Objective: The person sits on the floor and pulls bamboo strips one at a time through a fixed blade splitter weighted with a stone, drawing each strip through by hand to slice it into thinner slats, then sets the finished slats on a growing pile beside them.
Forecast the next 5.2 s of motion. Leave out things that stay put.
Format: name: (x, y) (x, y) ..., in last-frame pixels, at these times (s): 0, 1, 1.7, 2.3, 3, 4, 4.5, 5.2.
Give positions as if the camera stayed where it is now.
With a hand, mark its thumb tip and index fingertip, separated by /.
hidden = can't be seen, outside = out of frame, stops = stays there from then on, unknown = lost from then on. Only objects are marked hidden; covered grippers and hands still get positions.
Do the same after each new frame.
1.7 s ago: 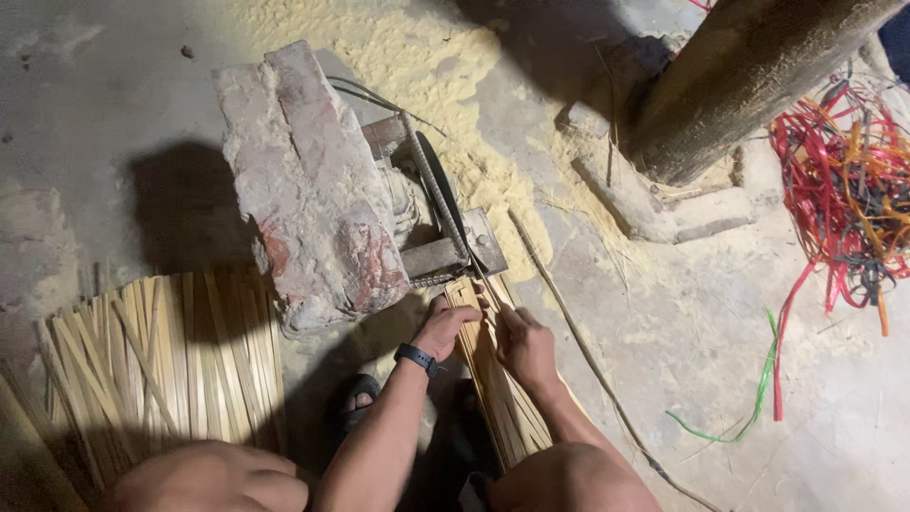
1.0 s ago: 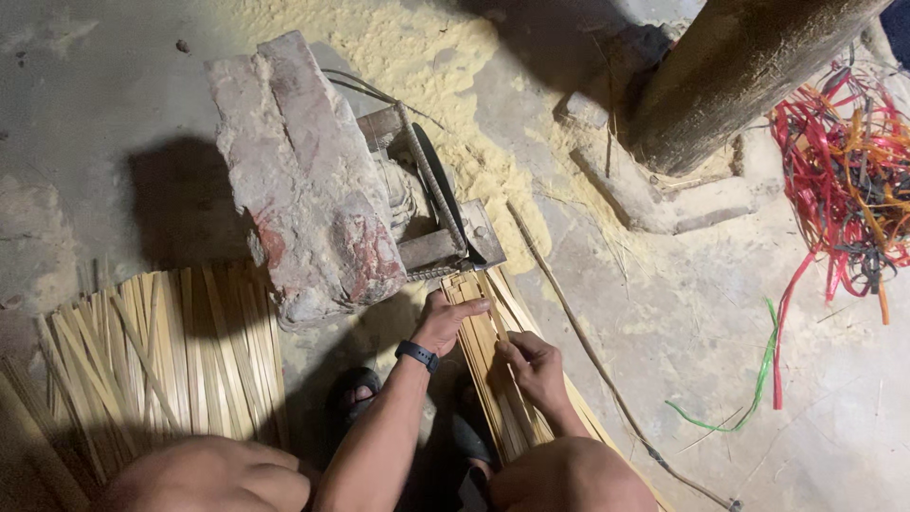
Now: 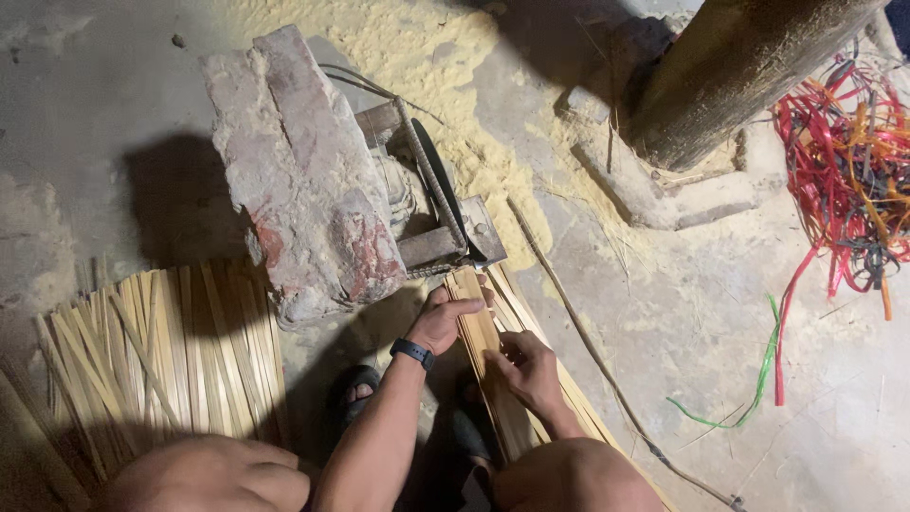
left hand: (479, 301)/(482, 285) (481, 301)/(482, 284) (490, 313)/(489, 299) (477, 295)/(427, 297) (481, 307)/(452, 296) (478, 294)/(452, 289) (478, 306)/(480, 286) (485, 302)/(489, 288)
right hand: (491, 354)/(500, 339) (496, 350)/(510, 322) (516, 356)/(513, 346) (488, 278)/(486, 279) (499, 303)/(495, 291) (502, 306)/(498, 290) (491, 295)/(489, 277) (510, 344)/(505, 337)

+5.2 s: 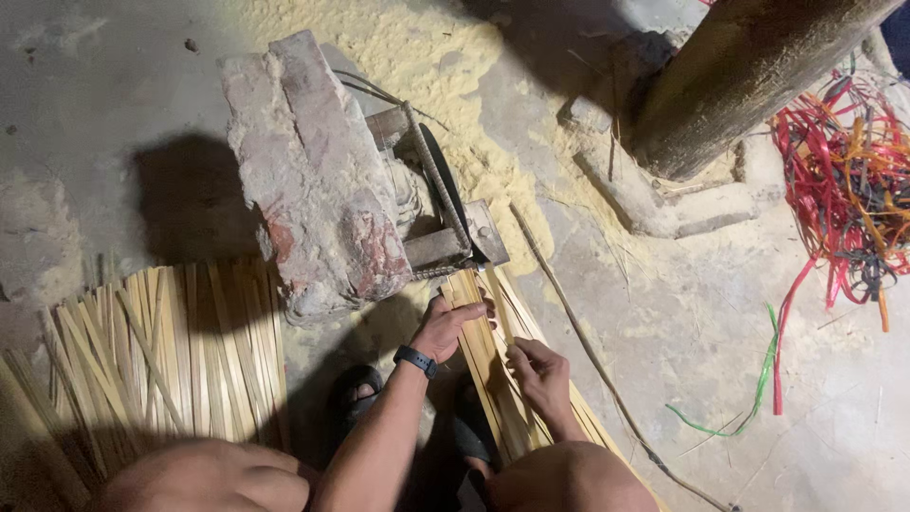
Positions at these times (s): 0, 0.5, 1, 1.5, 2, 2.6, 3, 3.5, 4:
left hand: (486, 306)/(490, 292) (481, 301)/(438, 299) (490, 297)/(460, 294) (477, 308)/(468, 294) (479, 310)/(452, 297) (473, 316)/(482, 310) (485, 316)/(484, 301) (482, 305)/(442, 297) (490, 315)/(462, 304)
right hand: (510, 348)/(505, 341) (500, 309)/(495, 283) (513, 351)/(507, 330) (491, 302)/(492, 284) (528, 360)/(526, 354) (536, 355)/(534, 339) (507, 347)/(498, 341) (486, 300)/(487, 282) (513, 350)/(502, 347)

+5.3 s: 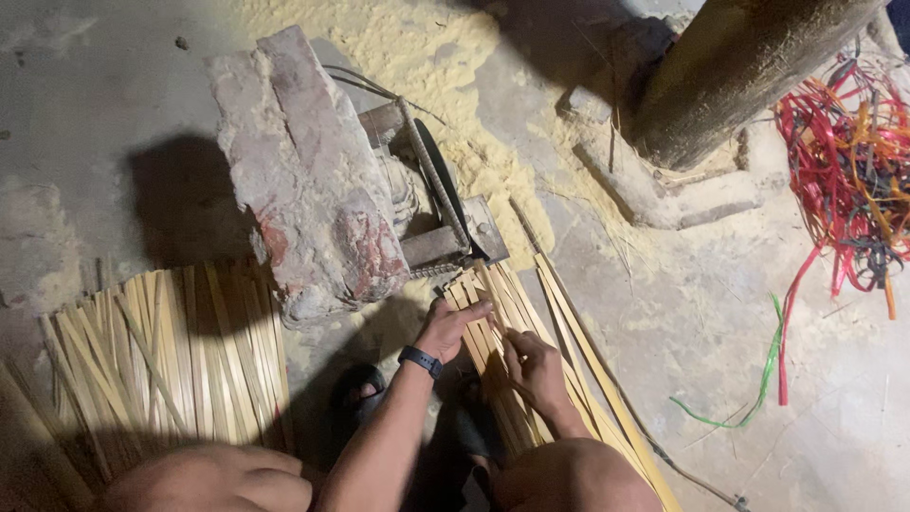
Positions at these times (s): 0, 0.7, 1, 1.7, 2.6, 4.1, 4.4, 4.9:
left hand: (491, 306)/(490, 299) (499, 298)/(474, 306) (486, 316)/(485, 297) (492, 300)/(464, 291) (480, 293)/(473, 286) (478, 291)/(457, 282) (482, 285)/(476, 281) (481, 304)/(482, 287)
right hand: (508, 344)/(504, 330) (515, 344)/(520, 321) (504, 313)/(505, 297) (516, 350)/(513, 336) (505, 313)/(506, 298) (502, 310)/(496, 288) (510, 358)/(513, 336) (496, 306)/(493, 286)

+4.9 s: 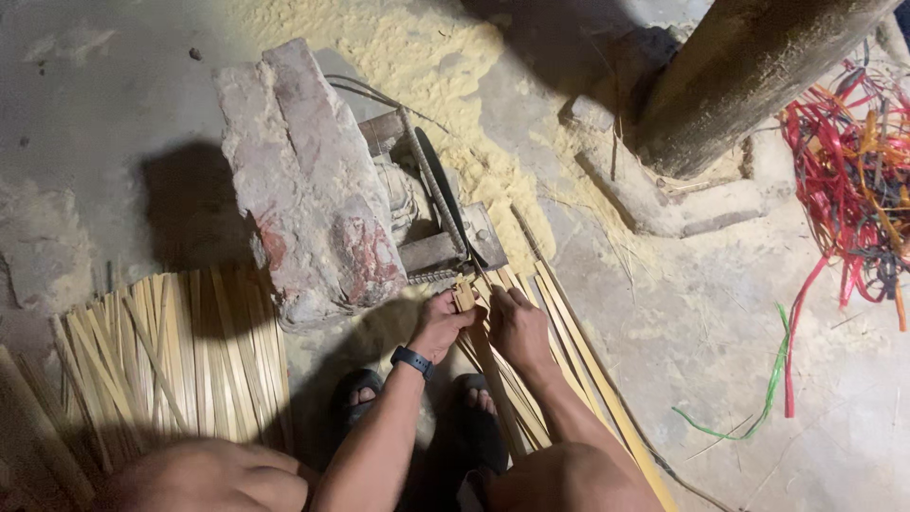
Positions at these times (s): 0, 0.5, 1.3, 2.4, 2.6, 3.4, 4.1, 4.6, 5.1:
bundle of bamboo strips: (506, 387) (496, 378) (491, 377) (490, 377) (488, 374) (500, 357) (513, 368) (553, 375) (553, 375)
right hand: (496, 312)/(494, 292) (510, 355)/(508, 346) (501, 307)/(500, 304) (506, 325)/(510, 299) (514, 349)/(511, 332) (507, 362)/(513, 335) (498, 312)/(494, 299) (517, 356)/(524, 328) (495, 318)/(494, 290)

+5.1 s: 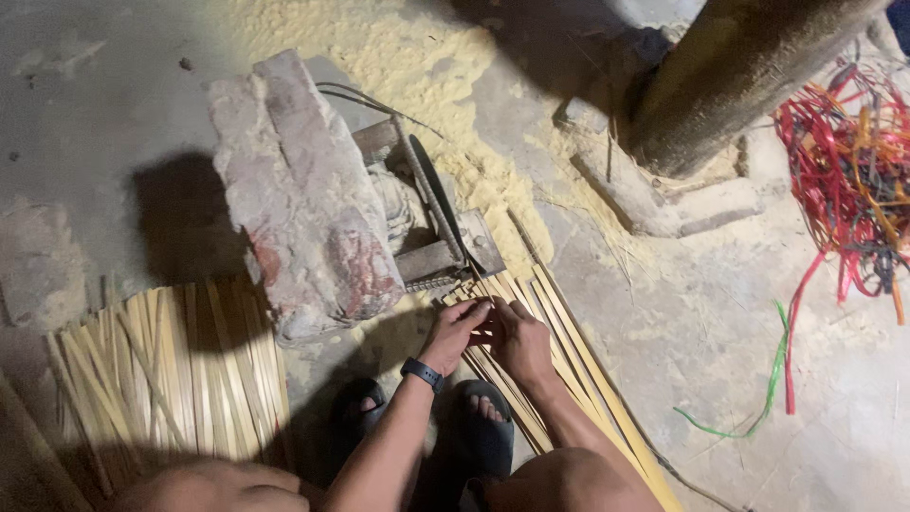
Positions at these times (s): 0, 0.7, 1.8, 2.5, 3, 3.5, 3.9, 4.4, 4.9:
bundle of bamboo strips: (557, 381) (561, 414) (552, 440) (683, 387) (864, 383) (887, 396) (679, 471) outside (538, 497)
left hand: (485, 305)/(494, 303) (537, 408)/(521, 413) (582, 451)/(548, 448) (696, 455)/(690, 427) (780, 449)/(791, 329) (802, 465)/(800, 292) (531, 469)/(550, 421) (501, 482)/(512, 464) (521, 489)/(542, 446)
right hand: (493, 322)/(491, 294) (563, 422)/(599, 408) (531, 500)/(551, 449) (612, 458)/(651, 425) (640, 373)/(666, 336) (704, 351)/(737, 322) (710, 440)/(689, 426) (540, 495)/(567, 461) (521, 501)/(537, 467)

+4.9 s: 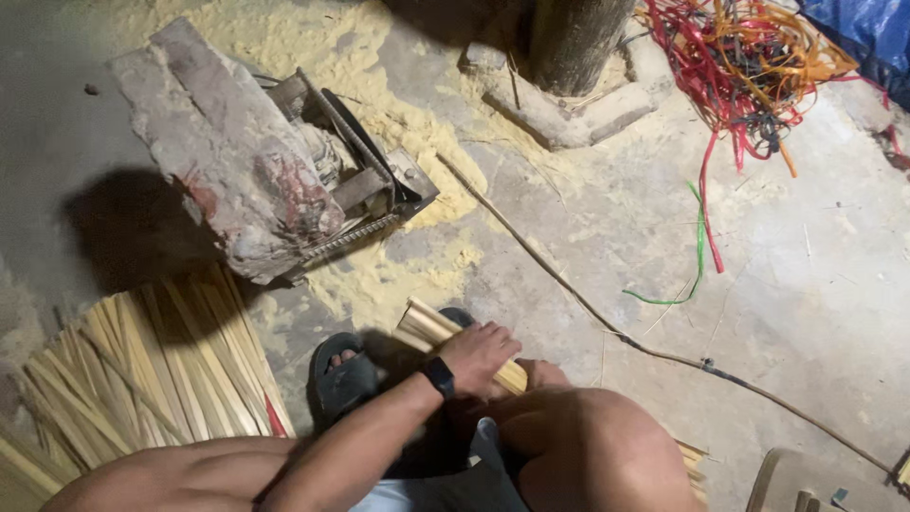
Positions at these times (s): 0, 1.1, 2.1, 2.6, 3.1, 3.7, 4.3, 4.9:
bundle of bamboo strips: (509, 377) (466, 324) (447, 313) (447, 310) (446, 305) (446, 312) (448, 314) (453, 312)
single bamboo strip: hidden hidden hidden hidden hidden hidden (450, 252) (469, 273)
left hand: (500, 386)/(509, 344) (440, 268)/(441, 250) (421, 262)/(424, 251) (419, 259)/(425, 249) (413, 260)/(415, 243) (421, 254)/(418, 246) (418, 258)/(422, 251) (425, 250)/(431, 249)
right hand: (500, 394)/(510, 366) (455, 311)/(461, 279) (443, 243)/(436, 229) (464, 268)/(466, 245) (444, 244)/(441, 232) (455, 283)/(462, 261) (448, 254)/(445, 246) (458, 277)/(464, 255)

